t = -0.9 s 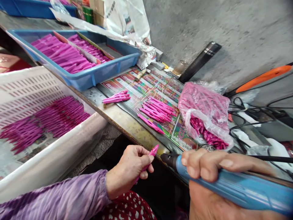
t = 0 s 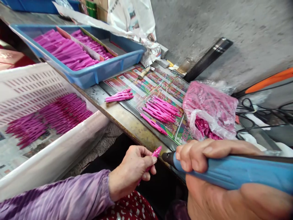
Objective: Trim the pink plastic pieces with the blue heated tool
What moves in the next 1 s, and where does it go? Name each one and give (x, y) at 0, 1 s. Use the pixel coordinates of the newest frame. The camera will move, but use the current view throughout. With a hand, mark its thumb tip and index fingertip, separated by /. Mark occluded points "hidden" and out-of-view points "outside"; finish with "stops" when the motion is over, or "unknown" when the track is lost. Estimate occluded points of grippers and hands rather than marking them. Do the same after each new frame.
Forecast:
blue heated tool: (236, 171) (230, 173)

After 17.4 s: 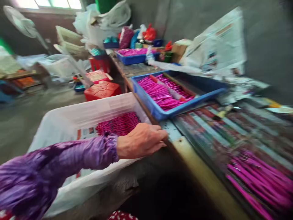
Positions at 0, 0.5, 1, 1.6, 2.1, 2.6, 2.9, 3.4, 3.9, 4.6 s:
pink plastic piece: (247, 197) (247, 197) (261, 219) outside outside outside outside outside outside outside
left hand: (164, 144)/(159, 144) (241, 184)/(233, 184) outside/(256, 216) outside outside outside outside outside outside outside

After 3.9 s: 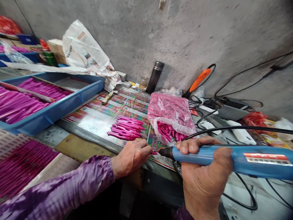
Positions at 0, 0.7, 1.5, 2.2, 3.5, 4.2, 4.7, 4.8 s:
blue heated tool: (234, 159) (230, 161) (232, 166) (232, 169) (231, 171) (227, 173) (228, 171) (228, 170)
pink plastic piece: (150, 152) (149, 152) (147, 159) stops
left hand: (148, 151)/(147, 154) (148, 153)/(147, 156) (143, 163)/(148, 159) stops
right hand: (223, 145)/(202, 144) (216, 149)/(198, 148) (222, 154)/(201, 151) (231, 158)/(206, 154) (261, 166)/(215, 156) (265, 171)/(211, 157) (249, 166)/(211, 156) (237, 162)/(207, 155)

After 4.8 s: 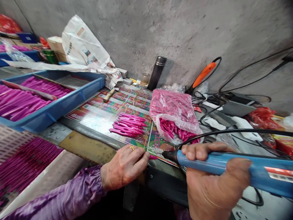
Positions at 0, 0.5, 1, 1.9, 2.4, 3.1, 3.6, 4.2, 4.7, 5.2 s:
blue heated tool: (236, 166) (229, 158) (232, 164) (232, 168) (232, 169) (231, 166) (232, 169) (234, 171) (233, 172) (233, 167)
right hand: (246, 158)/(213, 151) (210, 144)/(196, 145) (246, 157)/(209, 149) (291, 169)/(218, 155) outside/(219, 156) (282, 166)/(213, 152) outside/(220, 158) outside/(223, 159) outside/(220, 159) (267, 167)/(213, 153)

